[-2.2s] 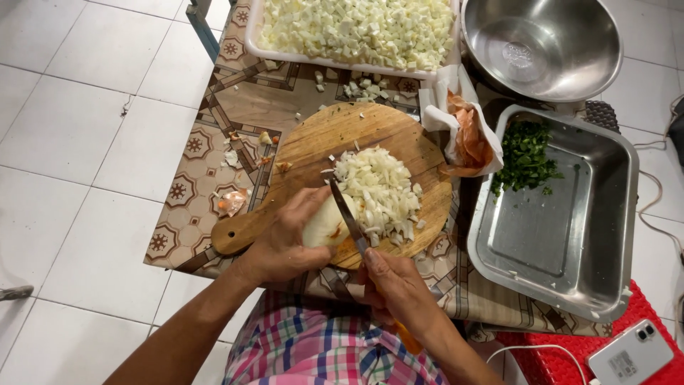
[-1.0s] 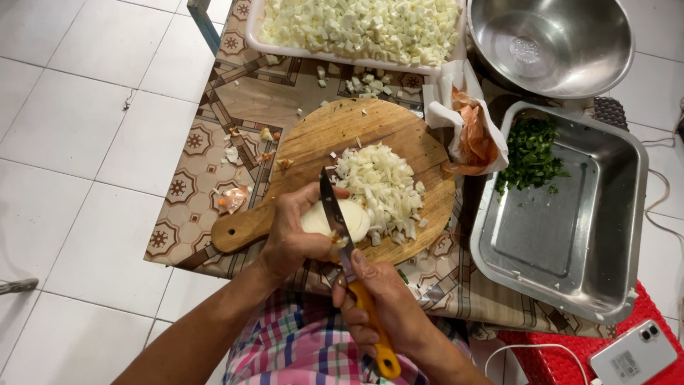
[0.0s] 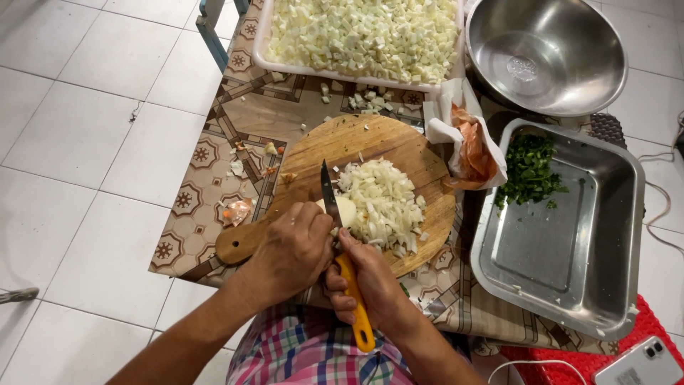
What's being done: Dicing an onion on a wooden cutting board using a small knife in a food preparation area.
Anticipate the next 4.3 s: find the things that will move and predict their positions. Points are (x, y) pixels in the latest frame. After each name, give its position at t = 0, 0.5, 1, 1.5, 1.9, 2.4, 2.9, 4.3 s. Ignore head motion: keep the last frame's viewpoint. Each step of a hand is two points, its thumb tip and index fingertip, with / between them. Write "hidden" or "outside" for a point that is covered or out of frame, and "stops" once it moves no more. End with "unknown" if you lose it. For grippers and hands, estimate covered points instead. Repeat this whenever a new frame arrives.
small knife with yellow handle: (343, 255) (344, 249) (338, 248) (350, 244) (343, 249) (364, 243) (359, 277) (381, 259)
peeled white onion: (336, 213) (321, 205) (319, 209) (319, 209) (329, 205) (327, 210) (308, 177) (318, 235)
left hand: (326, 232)/(324, 236) (336, 226)/(329, 217) (295, 192)/(296, 191) (334, 227)/(328, 220) (311, 230)/(315, 230) (332, 235)/(321, 201) (290, 191)/(290, 190) (315, 260)/(326, 209)
right hand: (340, 229)/(329, 268) (344, 226)/(326, 258) (338, 222)/(317, 260) (340, 243)/(336, 254) (330, 247)/(329, 262) (361, 250)/(354, 255) (362, 295)/(377, 311) (380, 278)/(388, 290)

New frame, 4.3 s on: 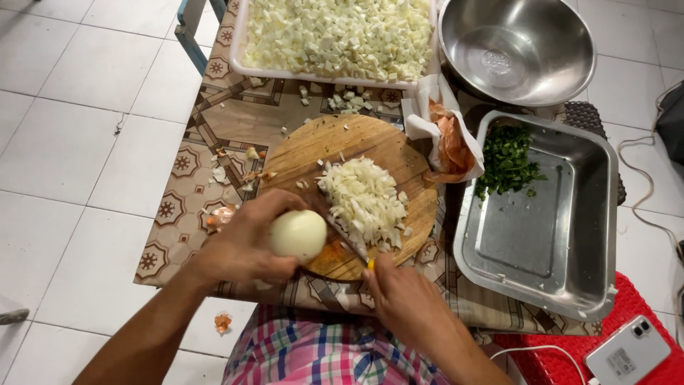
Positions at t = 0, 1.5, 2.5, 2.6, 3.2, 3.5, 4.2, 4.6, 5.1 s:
small knife with yellow handle: (363, 257) (393, 259) (396, 253) (396, 255) (385, 236) (382, 242) (367, 255) (361, 261) (359, 253)
peeled white onion: (297, 236) (324, 230) (324, 230) (324, 230) (324, 230) (324, 230) (326, 227) (322, 229) (319, 229)
left hand: (297, 262)/(305, 211) (314, 201)/(320, 165) (275, 119)/(275, 119) (269, 114)/(267, 115) (295, 41)/(299, 47) (322, 207)/(292, 167) (337, 242)/(325, 200) (333, 236)/(317, 205) (326, 220)/(314, 205)
right hand: (363, 276)/(372, 287) (385, 270)/(404, 283) (389, 264)/(409, 277) (387, 265)/(409, 278) (385, 254)/(404, 271) (384, 261)/(400, 275) (368, 277)/(378, 288) (360, 283)/(369, 294) (359, 278)/(368, 291)

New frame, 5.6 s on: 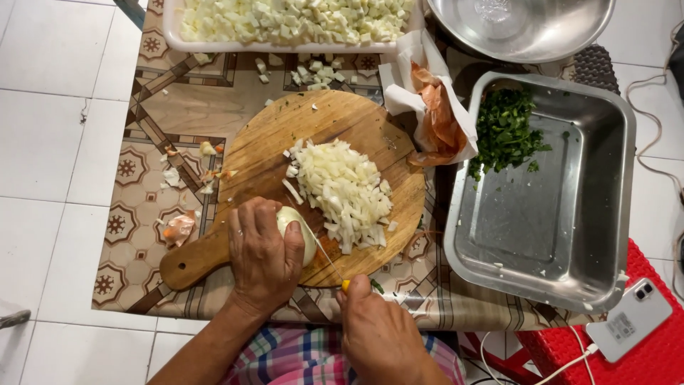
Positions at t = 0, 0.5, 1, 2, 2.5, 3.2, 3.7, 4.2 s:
small knife with yellow handle: (336, 271) (336, 276) (331, 271) (333, 267) (341, 251) (346, 244) (361, 248) (357, 242)
pile of diced onion: (342, 190) (342, 190) (342, 190) (342, 190) (342, 190) (342, 190) (342, 189) (350, 176)
left hand: (291, 225)/(278, 211) (290, 224)/(278, 211) (289, 223)/(276, 211) (280, 194)/(304, 176) (295, 189)/(297, 184) (285, 183)/(287, 180) (290, 172)/(295, 165) (294, 172)/(293, 180)
right hand: (337, 297)/(353, 307) (334, 300)/(352, 310) (325, 293)/(346, 299) (334, 297)/(348, 301) (341, 279)/(353, 289) (345, 269)/(356, 281) (359, 270)/(378, 283) (361, 270)/(365, 278)

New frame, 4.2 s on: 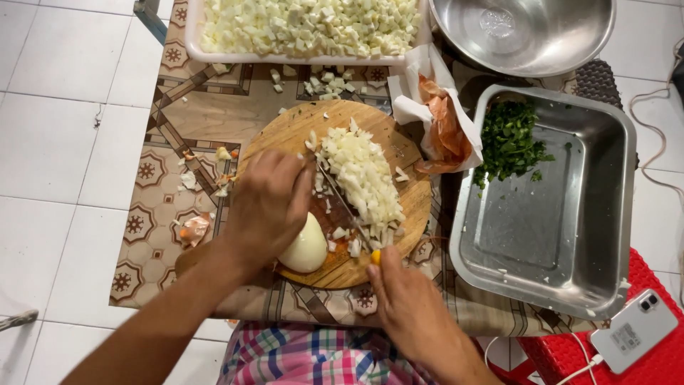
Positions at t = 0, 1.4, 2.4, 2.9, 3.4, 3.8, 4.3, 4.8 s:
small knife with yellow handle: (367, 243) (343, 267) (347, 268) (339, 270) (337, 266) (340, 276) (334, 264) (337, 270)
left hand: (309, 174)/(307, 181) (305, 217)/(290, 209) (301, 214)/(288, 212) (298, 218)/(286, 212) (296, 216)/(286, 214) (292, 214)/(284, 218) (292, 214)/(284, 215) (325, 239)/(291, 213)
right hand: (370, 270)/(374, 277) (340, 289)/(354, 301) (343, 291)/(354, 298) (333, 292)/(353, 302) (356, 290)/(349, 303) (336, 302)/(353, 308) (325, 293)/(347, 296) (334, 292)/(346, 309)

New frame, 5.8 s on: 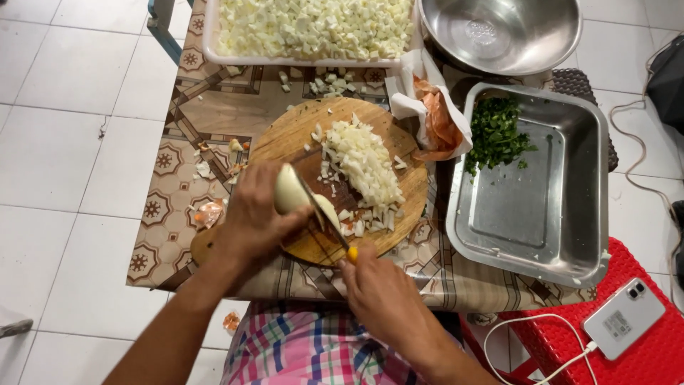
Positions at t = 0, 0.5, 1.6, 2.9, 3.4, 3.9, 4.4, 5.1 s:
small knife with yellow handle: (342, 240) (379, 238) (381, 254) (366, 256) (363, 256) (366, 251) (352, 248) (354, 255)
peeled white onion: (290, 190) (267, 138) (268, 152) stops
sliced onion wedge: (327, 213) (327, 213) (315, 221) (315, 218) (319, 220) (320, 219) (315, 220) (314, 221)
left hand: (306, 209)/(290, 175) (286, 184)/(308, 148) (312, 233)/(309, 208) (326, 216)/(325, 205) (325, 220)/(326, 206) (322, 224)/(320, 204) (317, 223)/(318, 205) (313, 223)/(315, 209)
right hand: (342, 265)/(347, 269) (377, 258)/(385, 274) (386, 280)/(389, 291) (367, 276)/(379, 288) (361, 277)/(378, 286) (363, 272)/(380, 282) (350, 270)/(365, 282) (352, 276)/(369, 284)

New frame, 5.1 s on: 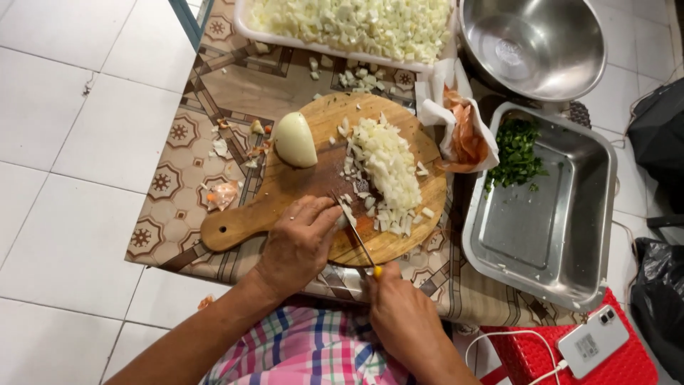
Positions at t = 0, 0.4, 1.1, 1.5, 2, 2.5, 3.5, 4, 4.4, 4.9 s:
small knife with yellow handle: (369, 257) (381, 249) (379, 252) (383, 251) (372, 261) (363, 248) (373, 255) (372, 258) stops
right hand: (366, 278)/(380, 287) (376, 273)/(389, 283) (380, 270)/(392, 286) (376, 273)/(388, 278) (365, 281)/(381, 294) (363, 272)/(374, 276) (370, 274)/(381, 288) (367, 279)/(384, 290) (368, 275)/(377, 286) (360, 280)/(374, 291)

